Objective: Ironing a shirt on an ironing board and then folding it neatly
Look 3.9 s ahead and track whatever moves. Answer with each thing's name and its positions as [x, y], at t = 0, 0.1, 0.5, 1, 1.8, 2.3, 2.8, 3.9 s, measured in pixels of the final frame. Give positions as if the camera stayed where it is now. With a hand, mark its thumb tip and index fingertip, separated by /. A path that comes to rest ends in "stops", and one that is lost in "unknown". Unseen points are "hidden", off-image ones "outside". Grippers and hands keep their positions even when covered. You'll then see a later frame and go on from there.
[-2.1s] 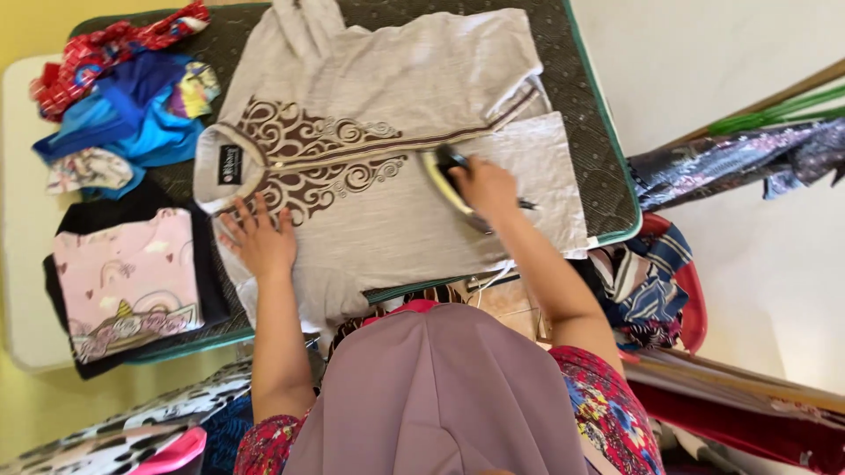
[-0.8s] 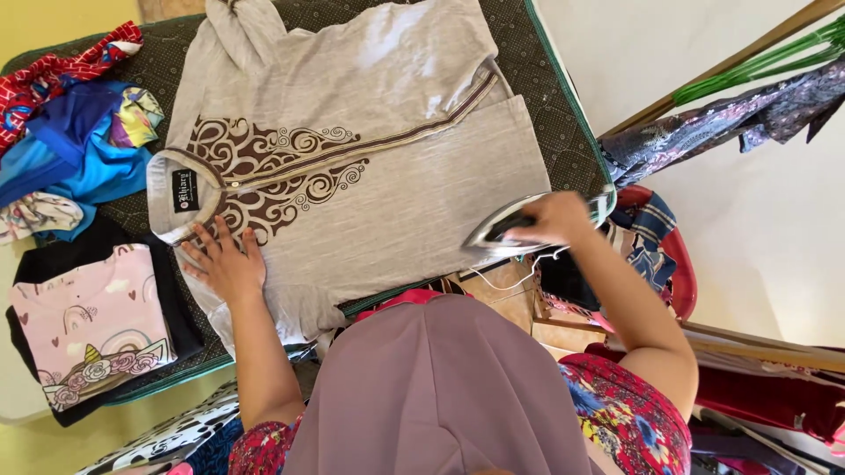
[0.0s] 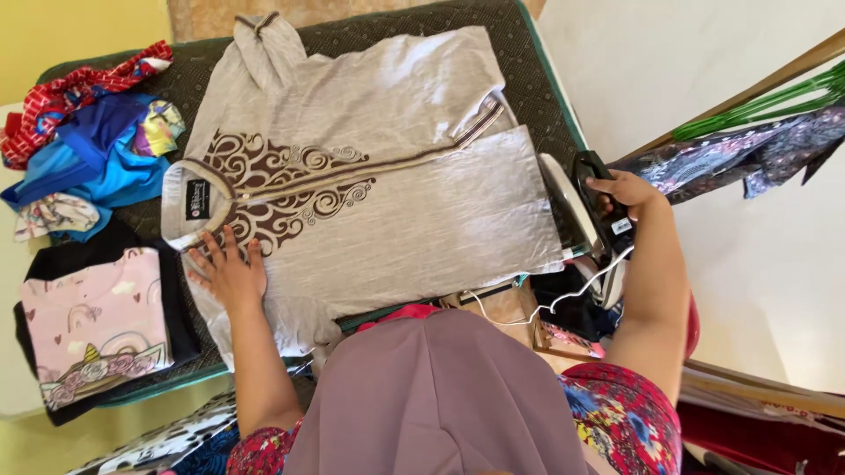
beige shirt with brown swirl pattern: [364, 175] [364, 175] [364, 175] [364, 175] [364, 184] [368, 215] [372, 240] [375, 256]
left hand: [255, 241]/[227, 230] [255, 241]/[228, 231] [253, 244]/[223, 235] [234, 312]/[194, 320] [209, 319]/[207, 326] [215, 369]/[213, 376] [233, 396]/[235, 403] [189, 403]/[193, 407]
right hand: [584, 184]/[590, 186] [586, 174]/[590, 180] [589, 178]/[592, 169] [565, 244]/[576, 247] [558, 243]/[562, 248] [574, 279]/[578, 281] [563, 310]/[566, 312] [581, 280]/[583, 287]

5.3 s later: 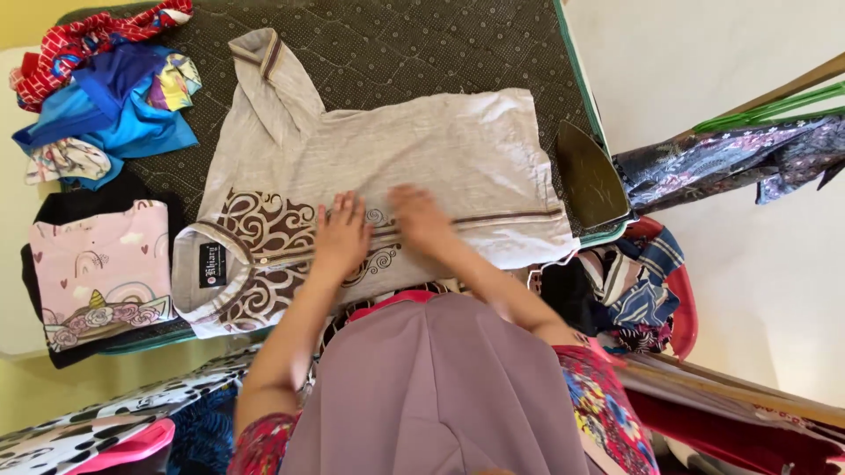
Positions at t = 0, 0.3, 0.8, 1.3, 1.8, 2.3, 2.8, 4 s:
beige shirt with brown swirl pattern: [380, 211] [379, 209] [378, 214] [373, 207] [373, 211] [372, 211] [371, 210] [359, 197]
left hand: [370, 226]/[360, 203] [302, 208]/[280, 193] [214, 161]/[205, 173] [213, 126]/[207, 141] [222, 133]/[212, 144] [216, 116]/[210, 126] [215, 110]/[211, 122] [295, 194]/[271, 171]
right hand: [408, 216]/[400, 201] [468, 184]/[478, 166] [506, 117]/[502, 88] [368, 109]/[363, 97] [318, 109]/[321, 106] [313, 93]/[323, 91] [319, 72]/[331, 62] [281, 177]/[274, 168]

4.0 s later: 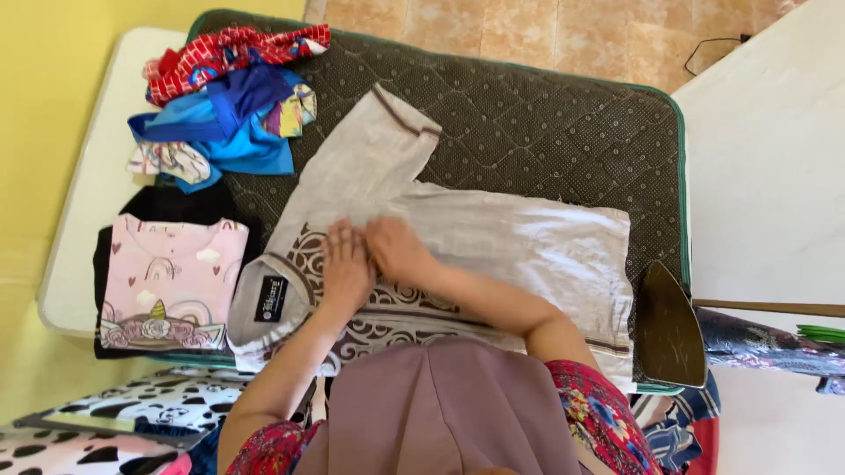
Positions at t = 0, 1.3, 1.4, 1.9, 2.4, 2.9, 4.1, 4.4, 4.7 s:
beige shirt with brown swirl pattern: [433, 281] [460, 288] [460, 288] [460, 288] [450, 290] [460, 292] [467, 292] [458, 291] [446, 289]
left hand: [372, 258]/[357, 229] [451, 215]/[450, 206] [470, 255]/[467, 228] [442, 250]/[429, 218] [419, 190]/[413, 180] [434, 190]/[422, 182] [453, 287]/[438, 248] stops
right hand: [368, 245]/[363, 232] [514, 247]/[507, 229] [474, 280]/[482, 250] [585, 271]/[599, 253] [589, 215]/[586, 205] [603, 214]/[609, 211] [595, 304]/[604, 295] [610, 255]/[618, 244] [607, 232]/[611, 229]

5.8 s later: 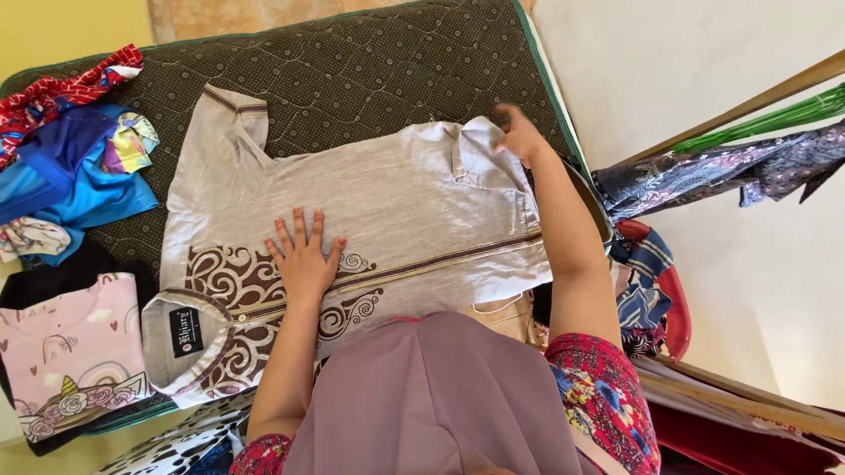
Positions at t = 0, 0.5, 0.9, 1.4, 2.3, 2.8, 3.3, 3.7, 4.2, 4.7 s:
black and silver clothes iron: [589, 205] [589, 205] [589, 205] [589, 205] [589, 205] [589, 205] [572, 213] [562, 226] [299, 300] [185, 298]
beige shirt with brown swirl pattern: [360, 243] [364, 242] [361, 244] [362, 246] [359, 251] [356, 245] [360, 254] [356, 256] [347, 261] [347, 261]
left hand: [343, 238]/[319, 213] [345, 240]/[319, 214] [347, 242]/[320, 216] [346, 243]/[318, 217] [345, 243]/[320, 215] [241, 257]/[190, 256] [175, 263]/[157, 265] [173, 264]/[151, 262] [186, 311]/[162, 306] [185, 316]/[166, 310]
right hand: [491, 151]/[496, 106] [505, 157]/[502, 123] [511, 214]/[518, 187] [504, 192]/[513, 194] [474, 135]/[492, 120] [487, 209]/[500, 187] [595, 208]/[591, 196] [586, 211]/[595, 190] [316, 269]/[321, 246] [196, 267]/[205, 243]

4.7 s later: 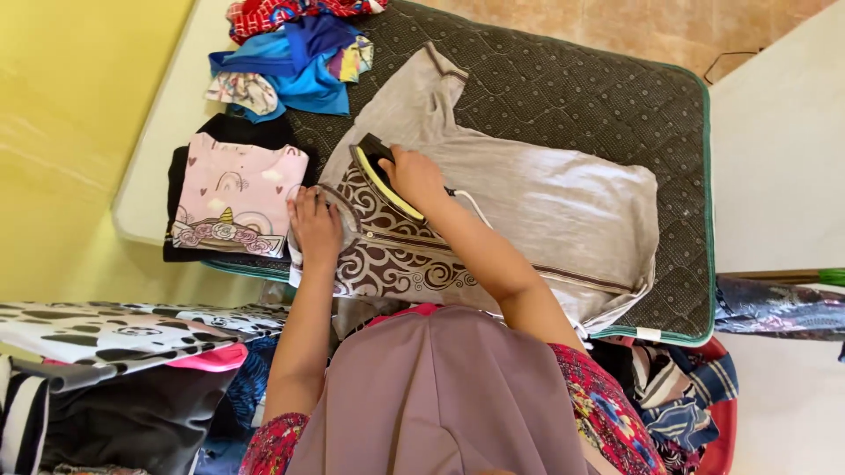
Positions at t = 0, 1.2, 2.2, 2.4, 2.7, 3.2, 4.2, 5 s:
black and silver clothes iron: [387, 179] [359, 188] [363, 197] [372, 204] [378, 159] [419, 201] [457, 227] [386, 188]
right hand: [381, 167]/[391, 153] [352, 174]/[357, 159] [355, 184]/[361, 169] [366, 194]/[371, 176] [370, 147]/[379, 132] [417, 194]/[421, 178] [459, 223]/[456, 207] [381, 179]/[387, 165]

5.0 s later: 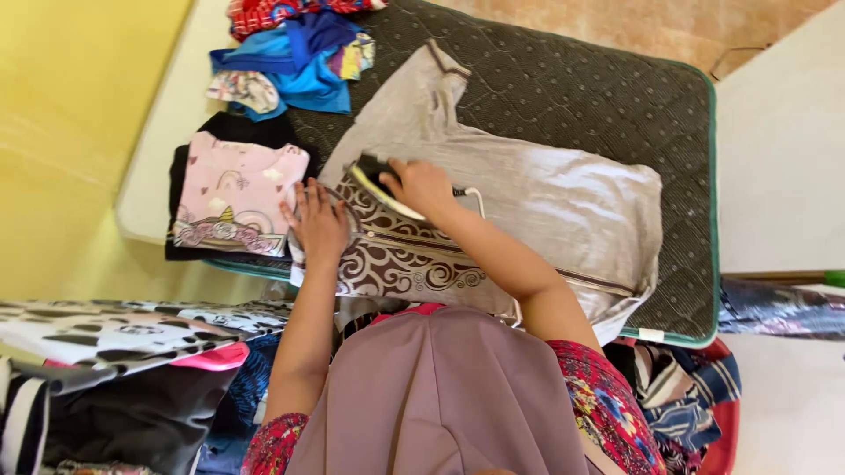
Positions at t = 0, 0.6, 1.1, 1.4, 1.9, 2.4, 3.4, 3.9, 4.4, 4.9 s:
black and silver clothes iron: [388, 186] [442, 187] [490, 200] [462, 189] [488, 206] [583, 220] [524, 242] stops
left hand: [342, 201]/[321, 186] [343, 200]/[322, 185] [386, 184]/[376, 165] [403, 176]/[379, 152] stops
right hand: [383, 178]/[390, 163] [444, 181]/[452, 166] [493, 184]/[504, 175] [472, 179]/[481, 167] [500, 189]/[509, 181] [599, 203]/[613, 199] [587, 247]/[601, 231] [598, 322]/[603, 326] [626, 333]/[654, 340] [638, 257]/[652, 261]

